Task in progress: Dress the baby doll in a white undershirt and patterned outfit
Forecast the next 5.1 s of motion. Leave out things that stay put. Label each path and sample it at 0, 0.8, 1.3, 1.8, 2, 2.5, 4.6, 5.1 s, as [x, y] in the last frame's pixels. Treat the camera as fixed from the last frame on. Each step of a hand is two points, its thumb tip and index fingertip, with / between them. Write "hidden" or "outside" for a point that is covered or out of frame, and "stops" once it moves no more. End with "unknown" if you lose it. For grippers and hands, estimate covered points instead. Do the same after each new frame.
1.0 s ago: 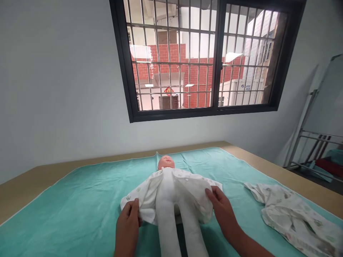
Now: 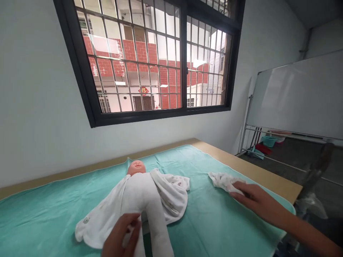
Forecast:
patterned baby pants: [230, 186] [159, 256] outside outside outside outside outside outside
left hand: [143, 219]/[142, 218] [137, 255]/[132, 252] [147, 231]/[136, 253] [139, 219]/[154, 211] outside [158, 244]/[151, 246] unknown
right hand: [231, 194]/[238, 202] [187, 218]/[195, 212] outside outside [163, 210]/[159, 229] unknown

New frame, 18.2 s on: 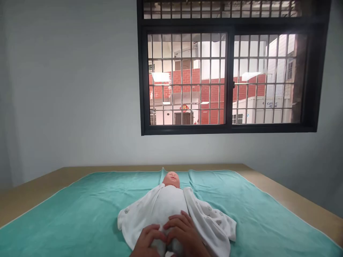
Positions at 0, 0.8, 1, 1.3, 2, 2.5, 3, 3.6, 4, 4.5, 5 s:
patterned baby pants: [171, 253] [166, 255] [166, 255] [167, 253] outside [171, 248] [169, 245] [168, 244] [172, 236] [170, 235] [170, 238]
right hand: [167, 256]/[168, 245] outside/[174, 256] outside/[179, 254] [190, 239]/[182, 233] [197, 245]/[183, 214] [181, 201]/[183, 205] [187, 218]/[188, 216] [183, 209]/[182, 211] [176, 191]/[179, 196] [185, 209]/[189, 216] unknown

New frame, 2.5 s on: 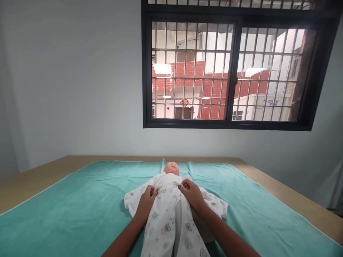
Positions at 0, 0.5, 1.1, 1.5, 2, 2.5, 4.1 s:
patterned baby pants: [172, 222] [170, 219] [170, 219] [173, 213] [171, 212] [172, 214] [172, 224]
left hand: [157, 188]/[156, 194] [156, 192]/[156, 197] [157, 190]/[154, 193] [156, 189]/[154, 191] [160, 202]/[160, 199] [157, 205]/[161, 199] unknown
right hand: [182, 186]/[183, 189] [187, 199]/[187, 197] [183, 192]/[182, 194] [177, 178]/[179, 181] [185, 193]/[188, 199] unknown

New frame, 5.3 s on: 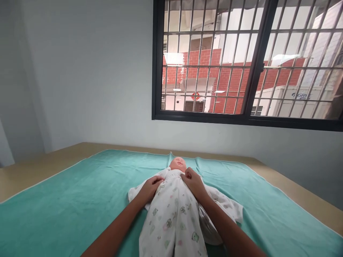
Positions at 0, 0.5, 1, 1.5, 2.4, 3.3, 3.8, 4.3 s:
baby doll with white cloth body: [174, 188] [174, 188] [174, 188] [181, 187] stops
patterned baby pants: [173, 218] [172, 219] [173, 218] [183, 213] [189, 223] [188, 222] [187, 219] [186, 217]
left hand: [163, 182]/[164, 182] [159, 176]/[159, 181] [162, 188]/[161, 190] [171, 194]/[172, 190] [172, 188]/[174, 181] [176, 193]/[181, 190] [176, 191]/[178, 185] [173, 192]/[175, 184]
right hand: [183, 175]/[188, 179] [189, 181]/[192, 187] [193, 200]/[192, 199] [197, 191]/[200, 193] [196, 188]/[196, 190] [194, 194]/[191, 191] [195, 190]/[191, 188] [198, 202]/[190, 192]

